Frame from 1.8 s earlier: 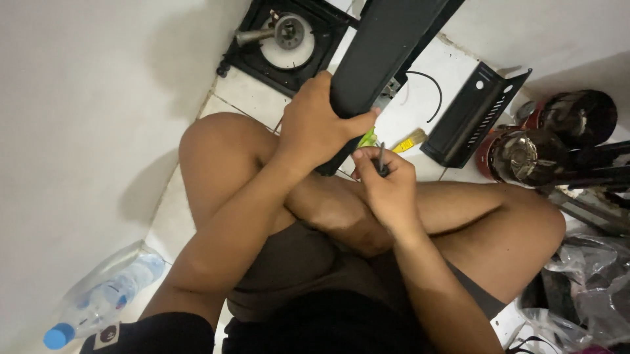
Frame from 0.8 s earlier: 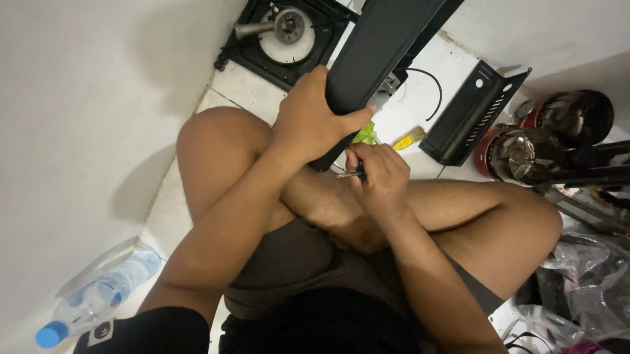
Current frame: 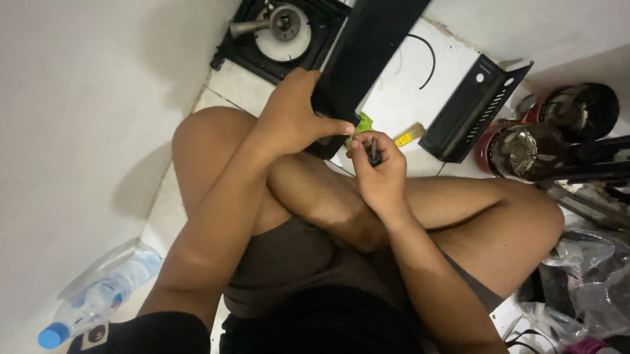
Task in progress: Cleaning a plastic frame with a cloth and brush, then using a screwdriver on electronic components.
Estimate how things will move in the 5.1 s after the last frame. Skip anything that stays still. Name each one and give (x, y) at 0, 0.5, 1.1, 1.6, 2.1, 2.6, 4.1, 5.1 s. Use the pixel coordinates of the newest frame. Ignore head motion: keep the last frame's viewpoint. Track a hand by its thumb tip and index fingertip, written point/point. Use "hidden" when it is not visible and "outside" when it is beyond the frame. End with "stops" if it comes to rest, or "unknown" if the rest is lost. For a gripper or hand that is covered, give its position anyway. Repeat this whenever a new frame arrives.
black portable stove frame: (362, 51) (365, 55) (370, 67) (408, 53) (421, 35) (422, 32) (417, 39) (425, 46)
black-handled screwdriver: (374, 155) (375, 150) (373, 166) (396, 153) (411, 121) (426, 117) (432, 121) (416, 134)
left hand: (352, 133)/(319, 81) (354, 132)/(319, 82) (356, 126)/(324, 101) (400, 97)/(359, 69) (415, 65)/(371, 37) (423, 63)/(374, 34) (383, 84)/(386, 26) (386, 86)/(391, 31)
right hand: (353, 143)/(352, 141) (355, 141)/(349, 146) (356, 148)/(358, 143) (384, 131)/(393, 127) (397, 107)/(406, 101) (401, 105)/(402, 104) (406, 107)/(405, 109) (403, 115)/(413, 107)

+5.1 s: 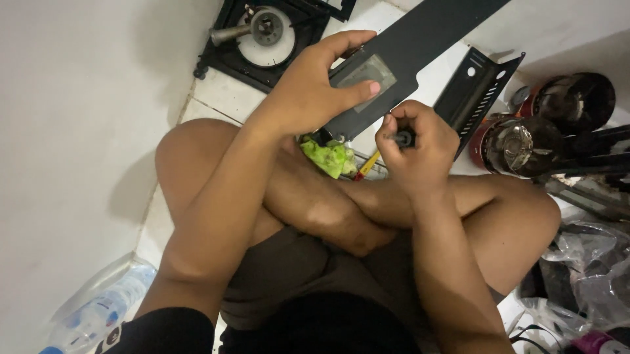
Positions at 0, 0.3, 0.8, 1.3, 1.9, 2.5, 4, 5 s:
black portable stove frame: (406, 51) (407, 47) (410, 44) (418, 36) (420, 44) (422, 26) (421, 50) (410, 58)
black-handled screwdriver: (404, 139) (414, 132) (411, 134) (414, 130) (416, 129) (397, 149) (388, 157) (381, 170)
left hand: (369, 93)/(372, 38) (368, 92)/(371, 36) (368, 91)/(370, 36) (378, 86)/(375, 34) (379, 94)/(375, 42) (373, 102)/(389, 77) (307, 11)/(310, 12) (218, 57)/(216, 56)
right hand: (390, 120)/(398, 112) (390, 118)/(396, 112) (395, 113)/(391, 117) (395, 114)/(385, 123) (404, 123)/(396, 128) (382, 121)/(374, 121) (374, 132)/(379, 115) (367, 144)/(367, 127)

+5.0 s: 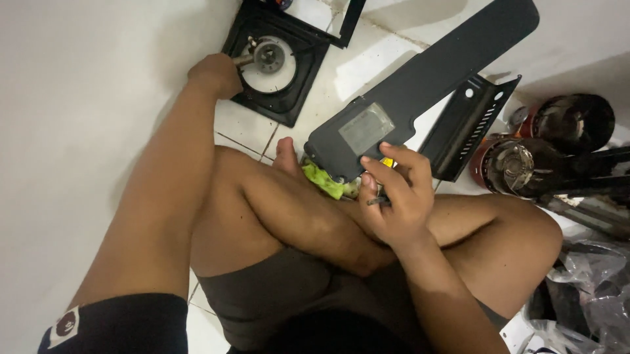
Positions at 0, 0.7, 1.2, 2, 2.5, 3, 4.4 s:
black portable stove frame: (408, 96) (411, 100) (412, 93) (409, 80) (407, 77) (413, 81) (405, 79)
black-handled screwdriver: (382, 201) (384, 202) (401, 195) (387, 192) (388, 200) stops
left hand: (227, 85)/(225, 83) (225, 81)/(225, 82) (337, 109)/(348, 86) (352, 110)/(345, 87) (353, 107)/(351, 96) (352, 108)/(350, 108) (351, 109)/(339, 121)
right hand: (368, 174)/(368, 159) (372, 176)/(369, 161) (386, 174)/(387, 156) (381, 199)/(377, 159) (376, 207)/(371, 176) (385, 200)/(368, 174) (374, 204)/(370, 187)

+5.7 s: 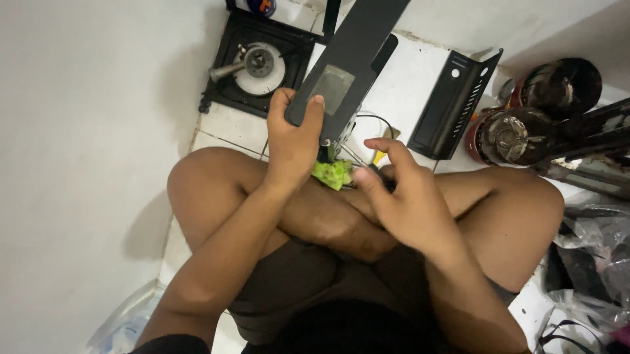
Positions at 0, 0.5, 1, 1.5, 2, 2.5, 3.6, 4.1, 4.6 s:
black portable stove frame: (356, 59) (359, 60) (363, 63) (362, 64) (361, 61) (356, 58) (356, 59) (358, 58) (381, 60)
black-handled screwdriver: (372, 170) (374, 171) (375, 172) (375, 173) (375, 173) (377, 170) (376, 169) (377, 167) (388, 169)
left hand: (316, 95)/(309, 109) (317, 99)/(308, 110) (318, 99)/(311, 112) (320, 98)/(311, 111) (319, 97)/(311, 111) (315, 95)/(308, 108) (318, 104)/(309, 109) (318, 105)/(320, 110) (342, 146)/(339, 149)
right hand: (352, 177)/(362, 150) (361, 173)/(364, 165) (362, 173)/(367, 150) (375, 166)/(370, 144) (369, 168)/(368, 143) (361, 172)/(377, 135) (361, 177)/(377, 135) (361, 177)/(379, 136) (383, 175)/(378, 160)

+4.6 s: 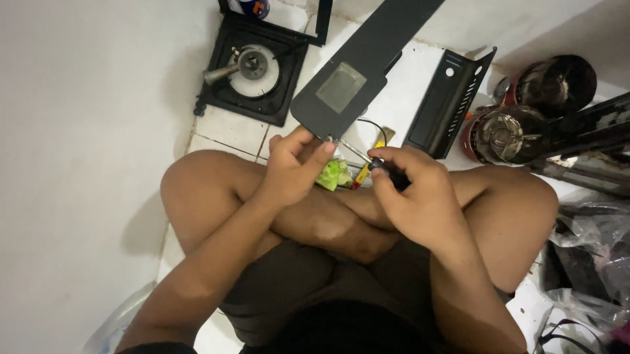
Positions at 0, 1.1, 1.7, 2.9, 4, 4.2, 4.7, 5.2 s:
black portable stove frame: (370, 57) (367, 60) (369, 60) (368, 61) (373, 61) (384, 63) (380, 56) (372, 55)
right hand: (375, 171)/(370, 157) (379, 164)/(363, 158) (377, 166)/(370, 144) (373, 177)/(377, 149) (386, 157)/(367, 162) (379, 157)/(363, 166) (358, 172)/(367, 150) (356, 171)/(365, 153)

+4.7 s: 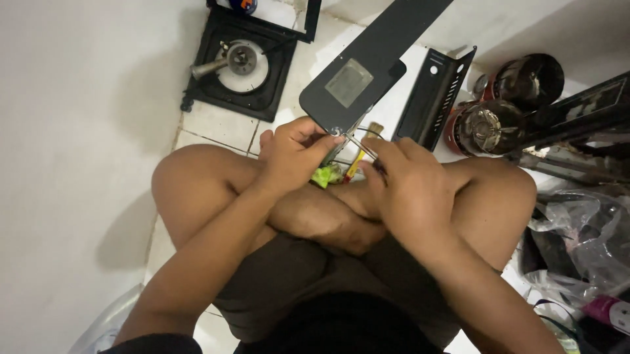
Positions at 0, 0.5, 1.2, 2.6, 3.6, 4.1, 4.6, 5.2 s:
black portable stove frame: (378, 53) (370, 52) (377, 52) (372, 60) (373, 60) (337, 53) (341, 42) (339, 45)
black-handled screwdriver: (378, 162) (371, 162) (379, 158) (358, 163) (372, 152) (364, 136) (334, 139) (332, 130)
left hand: (337, 140)/(335, 140) (339, 138)/(336, 141) (338, 137)/(336, 136) (340, 130)/(329, 146) (340, 137)/(334, 148) (302, 73)/(288, 93) (295, 68)/(286, 86) (297, 73)/(303, 91)
right hand: (357, 166)/(365, 144) (355, 164)/(363, 147) (358, 141)/(353, 140) (344, 152)/(352, 136) (351, 141)/(352, 142) (350, 140)/(352, 118) (337, 151)/(323, 126) (336, 140)/(323, 115)

